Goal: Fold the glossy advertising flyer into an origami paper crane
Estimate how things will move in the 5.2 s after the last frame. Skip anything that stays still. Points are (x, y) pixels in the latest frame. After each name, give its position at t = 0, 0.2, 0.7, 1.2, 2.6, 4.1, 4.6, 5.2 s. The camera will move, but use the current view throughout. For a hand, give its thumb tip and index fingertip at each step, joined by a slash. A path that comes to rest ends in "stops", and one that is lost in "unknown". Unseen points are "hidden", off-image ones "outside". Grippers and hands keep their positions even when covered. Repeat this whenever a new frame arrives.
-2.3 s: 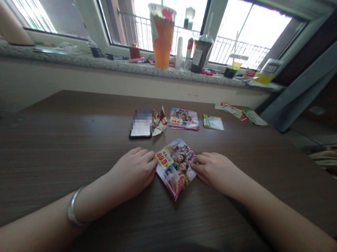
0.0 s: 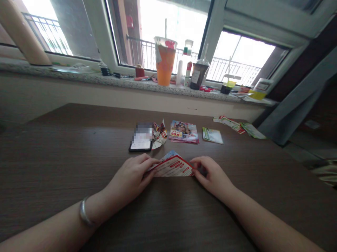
left hand: (155, 170)/(160, 164) (153, 168)/(160, 168) (159, 185)/(170, 184) (160, 201)/(172, 186) (165, 186)/(163, 191) (161, 178)/(165, 177) (156, 184)/(161, 182) (158, 182)/(163, 178)
right hand: (195, 171)/(190, 165) (193, 174)/(190, 176) (187, 182)/(185, 184) (187, 182)/(184, 186) (182, 189)/(180, 191) (180, 177)/(172, 175) (181, 177)/(178, 178) (181, 179)/(178, 178)

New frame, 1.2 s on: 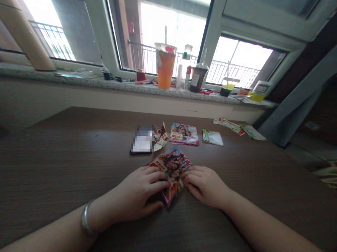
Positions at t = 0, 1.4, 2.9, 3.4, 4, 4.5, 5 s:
folded glossy advertising flyer: (172, 172) (168, 167) (170, 164) stops
left hand: (161, 203)/(173, 188) (166, 188)/(164, 193) (162, 181)/(166, 180) (157, 186)/(162, 184) (159, 185)/(164, 180) (164, 188)/(169, 176) (164, 191)/(170, 176)
right hand: (188, 184)/(185, 188) (183, 191)/(181, 193) (181, 180)/(173, 177) (182, 179)/(179, 180) (181, 181)/(179, 180) (182, 177)/(176, 175) (182, 176)/(176, 175)

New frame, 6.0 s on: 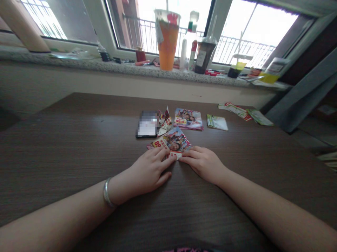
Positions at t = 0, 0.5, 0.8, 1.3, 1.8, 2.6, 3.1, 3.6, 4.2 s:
right hand: (186, 163)/(178, 159) (183, 169)/(178, 167) (184, 169)/(176, 166) (185, 170)/(178, 166) (188, 167)/(180, 164) (194, 164)/(189, 163) (197, 161)/(193, 163) (199, 161)/(197, 163) (198, 160)/(192, 158)

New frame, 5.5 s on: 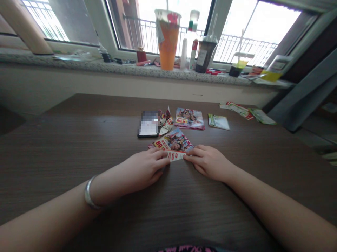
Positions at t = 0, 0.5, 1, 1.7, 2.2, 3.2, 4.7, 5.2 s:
folded glossy advertising flyer: (175, 144) (174, 146) (174, 145) (180, 152) (183, 162) (180, 161) (191, 154) (192, 153)
left hand: (164, 170)/(175, 162) (153, 168)/(164, 170) (161, 169)/(161, 169) (169, 178)/(172, 163) (170, 178)/(176, 167) (173, 185)/(175, 159) (172, 177)/(182, 160) (174, 193)/(185, 162)
right hand: (192, 164)/(183, 159) (194, 163)/(184, 158) (197, 159)/(196, 159) (204, 147)/(196, 142) (199, 155)/(191, 149) (197, 178)/(185, 165) (197, 160)/(195, 163) (198, 153)/(195, 154)

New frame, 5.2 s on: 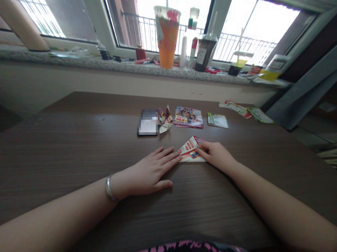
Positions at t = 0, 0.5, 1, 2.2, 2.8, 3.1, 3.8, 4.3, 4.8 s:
left hand: (173, 187)/(185, 158) (173, 187)/(186, 161) (174, 187)/(188, 161) (174, 179)/(185, 163) (174, 177)/(185, 164) (174, 176)/(183, 166) (172, 171)/(178, 169) (172, 173)/(183, 170) (171, 171)/(179, 169)
right hand: (197, 150)/(195, 151) (199, 148)/(200, 150) (194, 152)/(190, 146) (188, 155)/(191, 155) (187, 155)/(191, 155) (188, 155)/(191, 155) stops

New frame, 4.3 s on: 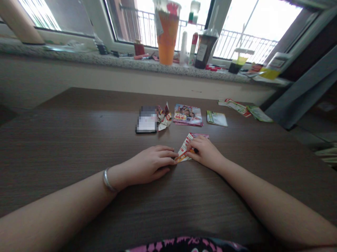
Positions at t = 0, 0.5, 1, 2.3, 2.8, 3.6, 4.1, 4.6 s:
folded glossy advertising flyer: (189, 147) (188, 147) (188, 147) (188, 147) (187, 147) (181, 141) stops
left hand: (169, 168)/(180, 166) (168, 167)/(175, 165) (171, 171)/(183, 160) (172, 169)/(179, 166) (171, 172)/(182, 162) stops
right hand: (185, 154)/(189, 153) (186, 154)/(189, 153) (184, 157)/(188, 154) (185, 152)/(189, 152) (185, 153)/(188, 153) (186, 156)/(180, 157) stops

